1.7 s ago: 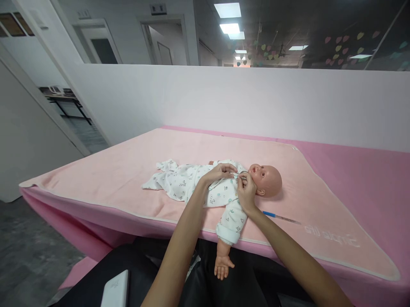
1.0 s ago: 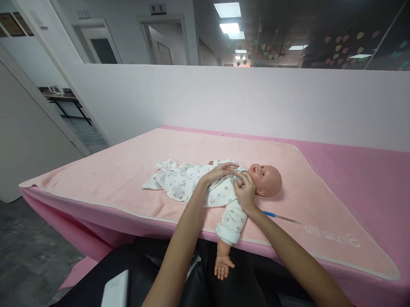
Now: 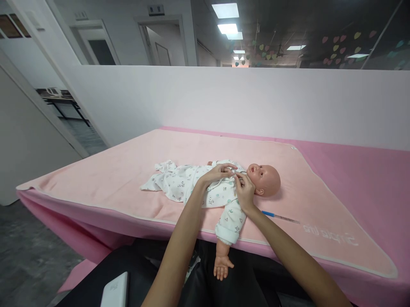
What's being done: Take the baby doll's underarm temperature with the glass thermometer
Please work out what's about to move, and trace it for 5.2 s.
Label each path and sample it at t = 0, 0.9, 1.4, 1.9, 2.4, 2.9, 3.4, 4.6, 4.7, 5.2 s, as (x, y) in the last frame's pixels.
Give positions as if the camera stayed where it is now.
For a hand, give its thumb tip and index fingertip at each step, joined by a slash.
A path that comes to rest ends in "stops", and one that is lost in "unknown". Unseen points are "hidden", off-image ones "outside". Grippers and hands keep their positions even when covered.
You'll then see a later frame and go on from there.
left hand: (235, 175)/(239, 169) (214, 183)/(220, 177) (213, 180)/(218, 175) (218, 181)/(221, 176) (218, 184)/(221, 178) (218, 183)/(220, 180) (217, 182)/(218, 181) (218, 182)/(219, 181) (218, 181)/(219, 179) (220, 180)/(222, 180)
right hand: (237, 177)/(234, 174) (223, 183)/(219, 183) (224, 183)/(221, 180) (224, 182)/(219, 181) (224, 180)/(220, 180) (224, 180)/(219, 181) (224, 179)/(220, 181) (225, 179)/(220, 179) stops

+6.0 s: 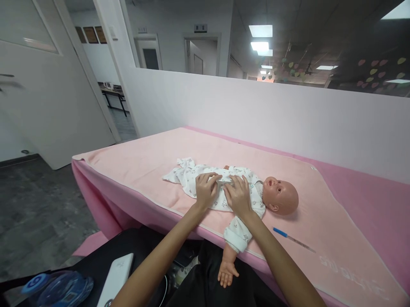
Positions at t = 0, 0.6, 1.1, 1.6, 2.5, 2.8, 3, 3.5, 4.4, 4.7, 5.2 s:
left hand: (215, 181)/(222, 177) (224, 186)/(228, 181) (224, 186)/(226, 186) (223, 186)/(227, 186) (223, 186)/(227, 187) (224, 187)/(227, 187) (223, 188)/(227, 187) (220, 190)/(228, 186) (227, 187)/(227, 190) (215, 177)/(212, 185) (226, 185)/(227, 188)
right hand: (228, 188)/(226, 186) (230, 187)/(227, 186) (230, 186)/(229, 187) (231, 185)/(230, 187) (231, 187)/(230, 188) (231, 186)/(230, 188) (231, 186)/(230, 188) (231, 186)/(229, 188) (232, 185)/(230, 188) (232, 185)/(231, 187) (235, 184)/(234, 185)

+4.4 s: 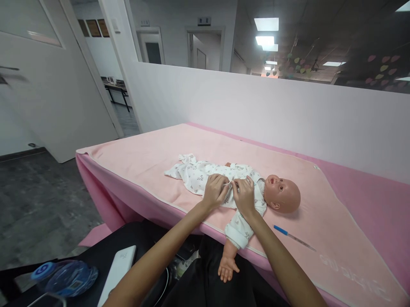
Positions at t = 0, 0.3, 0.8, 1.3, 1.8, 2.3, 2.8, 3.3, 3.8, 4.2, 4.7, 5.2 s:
glass thermometer with blue cap: (293, 237) (293, 237) (293, 237) (293, 237) (293, 237) (293, 237) (293, 237) (293, 237) (306, 244) (301, 241) (303, 253) outside
left hand: (228, 184)/(228, 187) (216, 174)/(213, 181) (227, 182)/(228, 185) (222, 180)/(218, 187) (216, 177)/(213, 176) (219, 178)/(216, 178) (215, 175)/(212, 171) (207, 172)/(207, 169) (203, 173)/(204, 169) (203, 174)/(204, 169) stops
right hand: (233, 183)/(232, 185) (233, 183)/(232, 185) (236, 181)/(235, 182) (240, 180)/(237, 179) (240, 180)/(237, 179) (239, 181)/(236, 180) (240, 183)/(236, 181) (296, 233)/(296, 226) (307, 238)/(303, 238) (292, 226)/(291, 233) (292, 239)/(290, 246) (383, 197)/(364, 196)

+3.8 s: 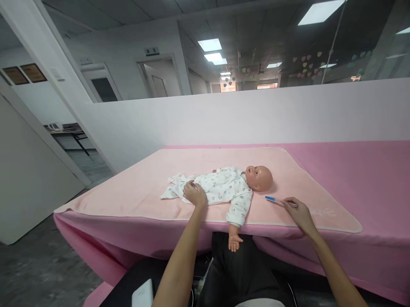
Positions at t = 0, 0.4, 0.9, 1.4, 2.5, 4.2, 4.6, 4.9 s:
glass thermometer with blue cap: (279, 201) (273, 199) (277, 206) (307, 150) hidden hidden (265, 192) (271, 200)
left hand: (195, 184)/(194, 181) (195, 185)/(195, 181) (195, 185)/(196, 181) (196, 185)/(197, 182) (197, 186)/(199, 183) (197, 185)/(199, 183) (198, 186)/(199, 183) (209, 172)/(212, 169)
right hand: (282, 199)/(282, 201) (269, 194)/(271, 200) (273, 204)/(274, 209) (293, 154)/(290, 157) unknown

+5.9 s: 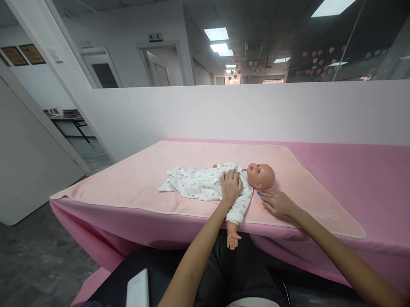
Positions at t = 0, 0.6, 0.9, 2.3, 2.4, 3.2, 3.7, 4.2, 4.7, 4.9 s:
left hand: (239, 178)/(241, 173) (236, 178)/(238, 176) (236, 176)/(237, 175) (227, 177)/(230, 172) (226, 177)/(229, 172) (227, 176)/(230, 177) stops
right hand: (263, 203)/(258, 198) (232, 177)/(232, 171) (237, 178)/(233, 170) (241, 174)/(237, 173) (242, 174)/(238, 172) (232, 180)/(230, 177) (235, 177)/(232, 180) stops

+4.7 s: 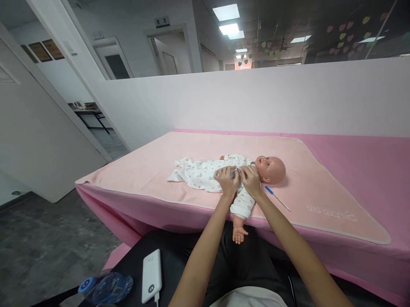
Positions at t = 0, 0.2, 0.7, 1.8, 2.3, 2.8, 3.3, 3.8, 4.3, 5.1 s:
left hand: (236, 170)/(236, 169) (236, 170)/(236, 170) (236, 170)/(236, 172) (234, 169)/(236, 169) (235, 169)/(236, 169) (237, 170)/(237, 169) (231, 170)/(230, 171) (221, 175)/(224, 174) stops

